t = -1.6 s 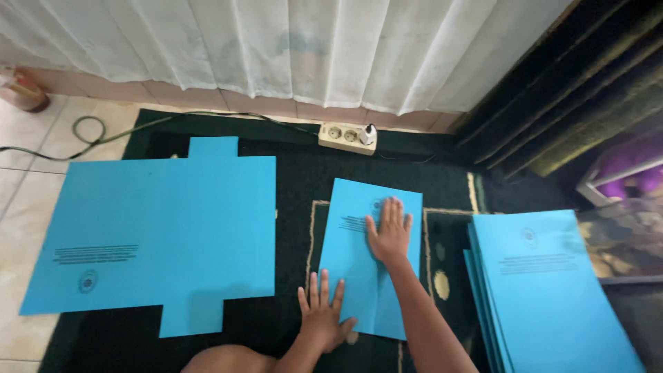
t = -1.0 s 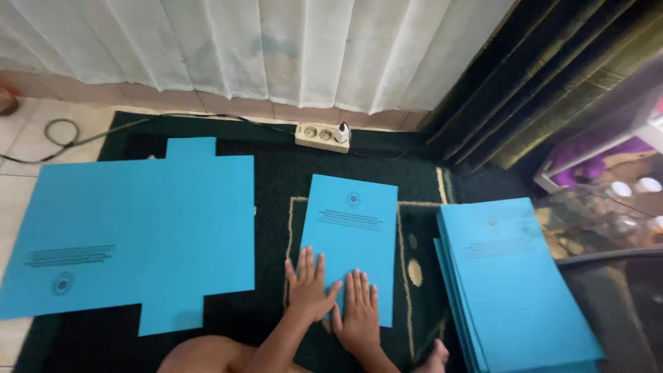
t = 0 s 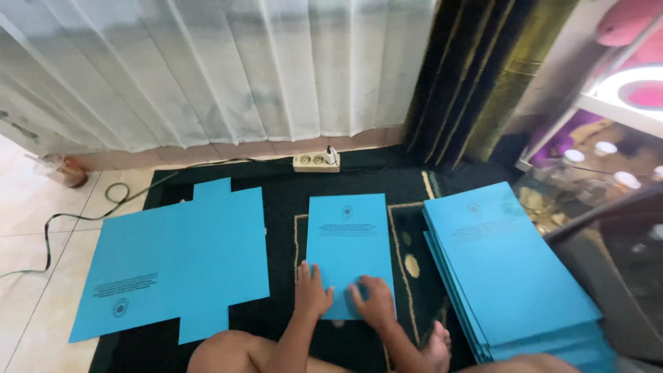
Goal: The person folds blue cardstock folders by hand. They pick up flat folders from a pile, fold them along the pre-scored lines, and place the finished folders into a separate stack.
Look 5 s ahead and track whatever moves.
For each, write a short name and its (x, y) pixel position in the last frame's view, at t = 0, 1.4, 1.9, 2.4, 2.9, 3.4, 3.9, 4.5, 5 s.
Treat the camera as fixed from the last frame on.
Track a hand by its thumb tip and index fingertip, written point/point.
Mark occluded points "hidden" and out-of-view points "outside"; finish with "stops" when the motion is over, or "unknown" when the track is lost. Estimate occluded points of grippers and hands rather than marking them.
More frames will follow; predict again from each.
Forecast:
blue cardstock folder: (349, 255) (503, 257) stops
blue cardstock folder: (176, 263) (176, 263) (212, 257) (270, 280) (318, 258) (336, 264) (296, 277) (286, 279) (286, 278)
left hand: (331, 286)/(314, 264) (281, 276)/(237, 271) (300, 290)/(296, 276) (355, 326)/(360, 319) (377, 364)/(381, 349) (365, 322)/(354, 285) (353, 301)/(349, 287) (404, 254)/(387, 232) (379, 240)/(372, 219)
right hand: (353, 288)/(361, 279) (432, 260)/(443, 241) (386, 295)/(392, 279) (366, 304)/(349, 281) (419, 245)/(414, 240) (401, 245)/(405, 242) (357, 304)/(368, 276) (349, 316)/(357, 280) (346, 311)/(361, 276)

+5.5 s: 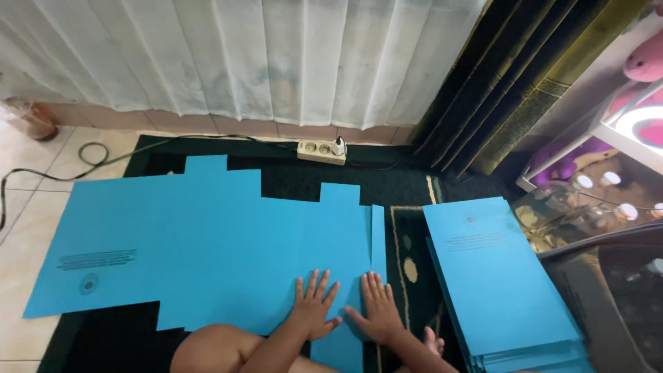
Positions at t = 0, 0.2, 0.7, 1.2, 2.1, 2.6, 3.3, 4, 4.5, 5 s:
blue cardstock folder: (285, 267) (283, 264) (284, 265) (286, 265) (281, 261) (279, 264) (287, 270) (288, 247) (293, 236) (293, 235)
left hand: (343, 319)/(339, 281) (347, 319)/(340, 278) (344, 318)/(342, 281) (344, 313)/(343, 279) (344, 274)/(337, 255) (373, 212)/(361, 197) (349, 332)/(326, 294) (332, 286)/(316, 260) (365, 314)/(363, 280) (336, 304)/(328, 269)
right hand: (347, 309)/(363, 275) (359, 282)/(374, 257) (347, 216)/(366, 194) (324, 216)/(346, 194) (339, 255)/(346, 232) (334, 255)/(347, 230) (332, 266)/(347, 240) (362, 315)/(378, 309) (367, 316)/(364, 279) (329, 305)/(332, 276)

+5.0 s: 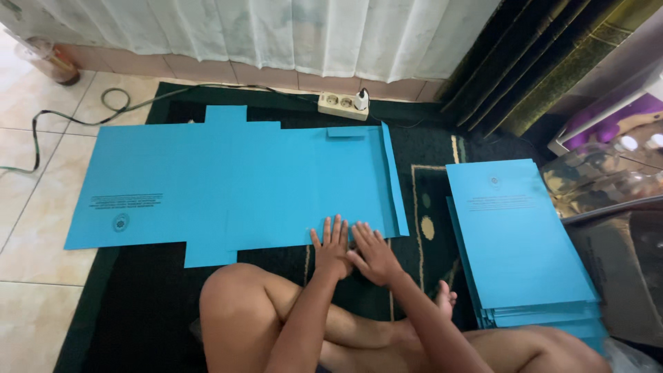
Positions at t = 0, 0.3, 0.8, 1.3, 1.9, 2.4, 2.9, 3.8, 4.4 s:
blue cardstock folder: (313, 186) (314, 185) (307, 189) (319, 180) (362, 176) (359, 178) (354, 183) (349, 176) (355, 180)
left hand: (352, 254)/(345, 222) (347, 252)/(344, 220) (287, 218)/(251, 235) (283, 227)/(285, 235) (348, 255)/(347, 254) (356, 236)/(343, 211) (360, 237)/(343, 207) (357, 239)/(342, 207) (344, 181)/(327, 161)
right hand: (345, 254)/(349, 228) (350, 248)/(363, 226) (369, 237)/(367, 231) (382, 238)/(393, 225) (398, 243)/(393, 233) (364, 232)/(376, 213) (363, 153)/(391, 141) (356, 192)/(373, 172) (358, 222)/(372, 200)

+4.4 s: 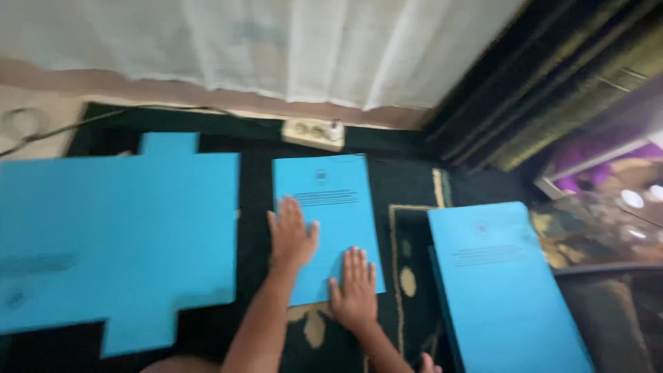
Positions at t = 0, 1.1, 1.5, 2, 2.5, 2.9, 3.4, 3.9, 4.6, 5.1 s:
blue cardstock folder: (327, 226) (324, 251) (339, 269) (500, 282) (508, 279) stops
blue cardstock folder: (114, 238) (114, 238) (114, 238) (114, 238) (114, 238) (197, 236) (287, 265) (281, 229) (278, 256) (271, 259)
left hand: (315, 224)/(294, 200) (304, 290)/(283, 270) (315, 307)/(283, 278) (464, 316)/(439, 277) (248, 290)/(191, 273) (290, 288)/(274, 279) (335, 363)/(323, 317) (377, 369)/(382, 327) (353, 349)/(344, 306) (402, 316)/(393, 280)
right hand: (331, 280)/(347, 252) (339, 293)/(351, 290) (387, 301)/(392, 290) (512, 316)/(562, 298) (436, 277)/(469, 270) (363, 320)/(367, 285) (383, 321)/(380, 308) (425, 260)/(434, 254) (374, 286)/(397, 257) (336, 337)/(347, 298)

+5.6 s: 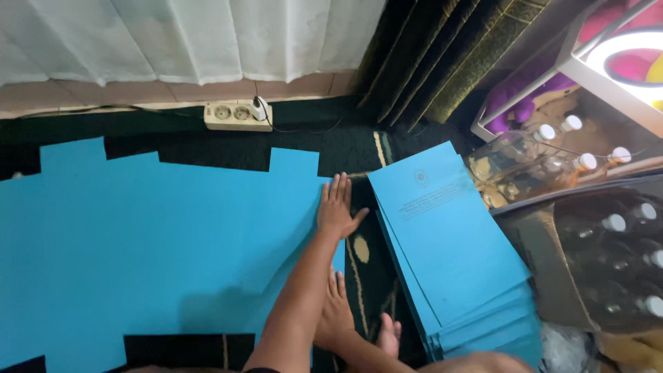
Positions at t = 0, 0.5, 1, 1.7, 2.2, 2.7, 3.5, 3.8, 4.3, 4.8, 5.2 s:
left hand: (369, 209)/(348, 178) (314, 239)/(302, 211) (253, 276)/(225, 253) (254, 275)/(223, 252) (257, 277)/(223, 253) (255, 277)/(225, 253) (279, 331)/(272, 283) (289, 353)/(287, 298) (246, 301)/(219, 278) (191, 286)/(131, 301) (212, 288)/(151, 294)
right hand: (291, 311)/(306, 270) (287, 318)/(308, 271) (296, 275)/(311, 239) (315, 164)/(300, 182) (221, 201)/(246, 167) (248, 311)/(256, 265) (311, 288)/(308, 274) (277, 329)/(286, 294) (289, 320)/(311, 279) stops

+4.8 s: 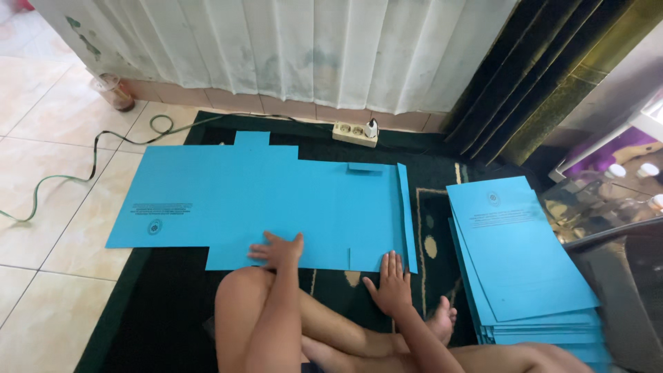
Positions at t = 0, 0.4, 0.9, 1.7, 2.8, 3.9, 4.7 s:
blue cardstock folder: (316, 214) (320, 212) (377, 214) (370, 215) (371, 212) (376, 212) (365, 222)
left hand: (301, 235)/(263, 233) (318, 234)/(278, 230) (375, 271)/(377, 238) (362, 258)/(349, 226) (363, 259)/(353, 229) (372, 185)/(359, 166) (355, 257)/(342, 237)
right hand: (364, 278)/(386, 253) (363, 277)/(385, 252) (364, 278)/(386, 254) (375, 256)/(396, 233) (383, 191)/(402, 175) (362, 253)/(389, 230) (388, 245)/(413, 236)

